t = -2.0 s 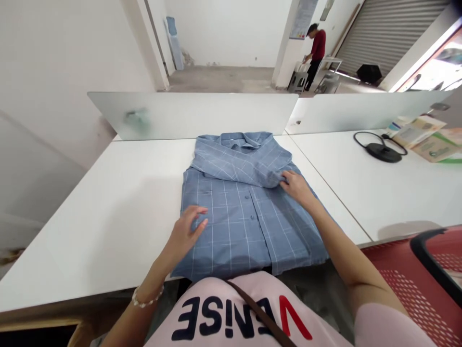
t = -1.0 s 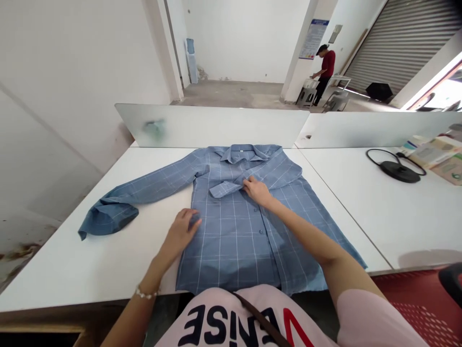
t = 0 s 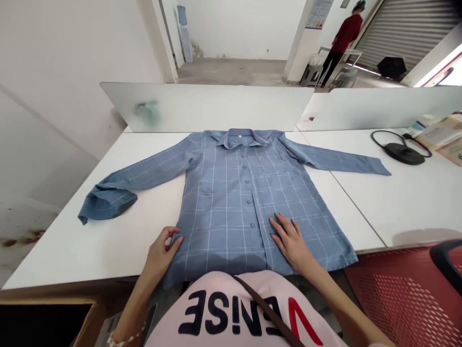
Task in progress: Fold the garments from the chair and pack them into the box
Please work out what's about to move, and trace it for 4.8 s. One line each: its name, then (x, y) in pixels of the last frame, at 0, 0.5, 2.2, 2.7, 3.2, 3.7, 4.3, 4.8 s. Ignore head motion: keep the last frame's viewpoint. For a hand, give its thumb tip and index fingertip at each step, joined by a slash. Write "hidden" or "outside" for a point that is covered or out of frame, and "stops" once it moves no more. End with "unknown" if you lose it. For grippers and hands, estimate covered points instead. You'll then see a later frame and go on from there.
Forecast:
blue checked shirt: (245, 193) (245, 193) (249, 184) (252, 188) (251, 185) stops
left hand: (183, 236)/(179, 233) (214, 184)/(215, 186) (254, 128)/(255, 123) (257, 139)/(262, 134) (249, 139)/(249, 131) (229, 146)/(234, 150) (245, 141)/(246, 141) (246, 139)/(249, 140)
right hand: (274, 235)/(269, 221) (298, 217)/(294, 207) (298, 215)/(297, 199) (302, 230)/(304, 212) (284, 228)/(280, 211) (257, 231)/(247, 216) (255, 240)/(245, 228) (253, 240)/(245, 229)

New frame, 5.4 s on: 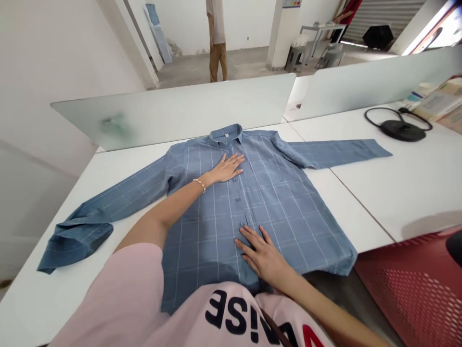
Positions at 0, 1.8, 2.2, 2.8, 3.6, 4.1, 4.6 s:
left hand: (241, 166)/(245, 158) (261, 177)/(261, 167) (260, 175)/(261, 165) (166, 160)/(178, 154) (182, 163)/(183, 161) (192, 159)/(188, 154) (193, 163)/(189, 159)

